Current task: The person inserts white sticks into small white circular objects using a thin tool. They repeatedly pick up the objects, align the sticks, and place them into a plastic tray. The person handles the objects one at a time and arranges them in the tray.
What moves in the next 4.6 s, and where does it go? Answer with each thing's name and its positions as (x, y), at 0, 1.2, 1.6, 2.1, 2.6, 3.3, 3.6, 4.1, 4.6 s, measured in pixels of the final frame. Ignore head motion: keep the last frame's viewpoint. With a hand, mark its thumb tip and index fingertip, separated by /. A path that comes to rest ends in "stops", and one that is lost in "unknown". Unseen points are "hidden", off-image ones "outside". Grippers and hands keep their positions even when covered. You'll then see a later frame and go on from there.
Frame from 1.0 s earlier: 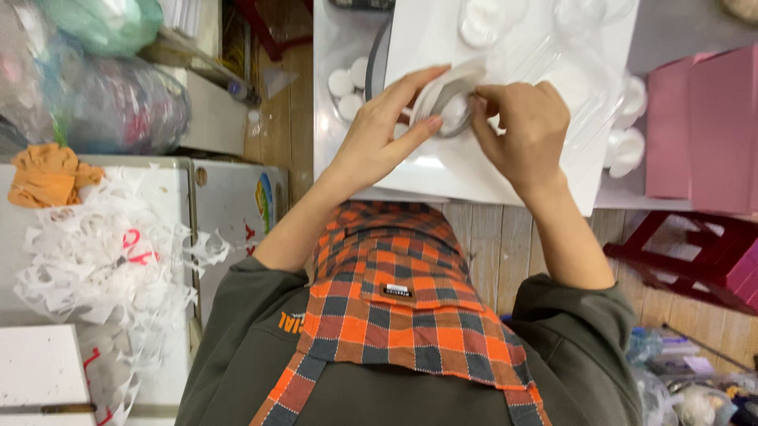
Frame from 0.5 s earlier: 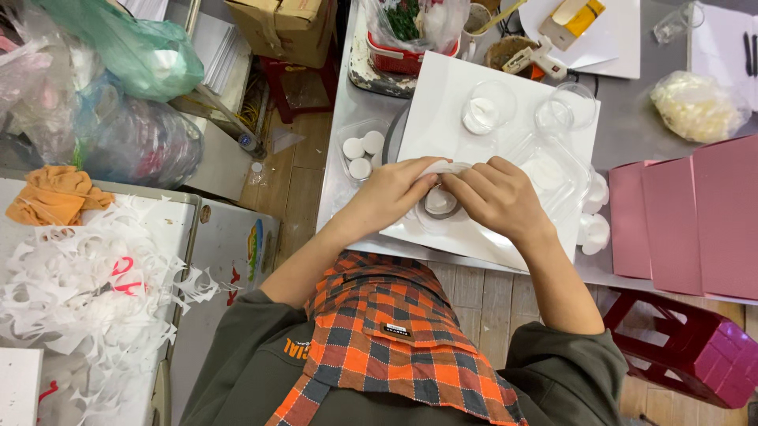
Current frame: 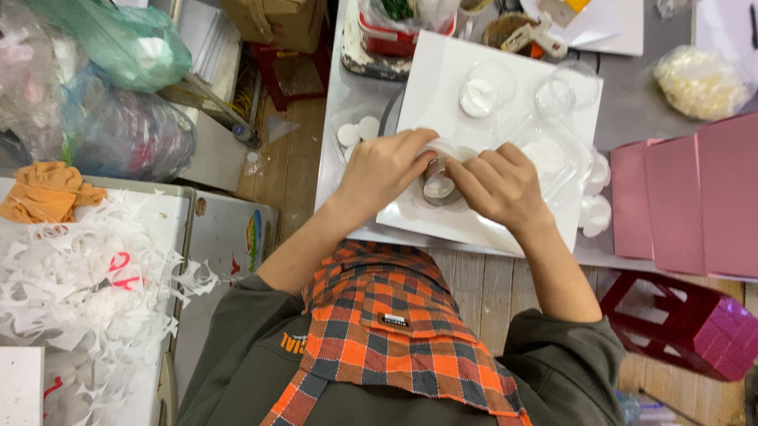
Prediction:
white layered paper flower: (445, 162) (457, 172) (457, 174) (458, 178) (409, 194) (394, 195) (370, 182) (362, 183) (358, 180)
metal ring cutter: (439, 185) (458, 191) (457, 196) (461, 213) (671, 289) hidden hidden hidden hidden
left hand: (431, 157)/(433, 134) (441, 167)/(453, 149) (445, 175)/(451, 147) (440, 162)/(442, 148) (380, 171)/(412, 167) (361, 172)/(403, 170) (343, 159)/(387, 159) (335, 158)/(379, 164) (318, 158)/(373, 158)
right hand: (451, 167)/(451, 160) (476, 177)/(492, 174) (467, 180)/(470, 174) (483, 199)/(487, 197) (692, 303)/(688, 296) (500, 206)/(524, 195) (481, 223)/(502, 211) (428, 248)/(446, 233) (454, 251)/(468, 240)

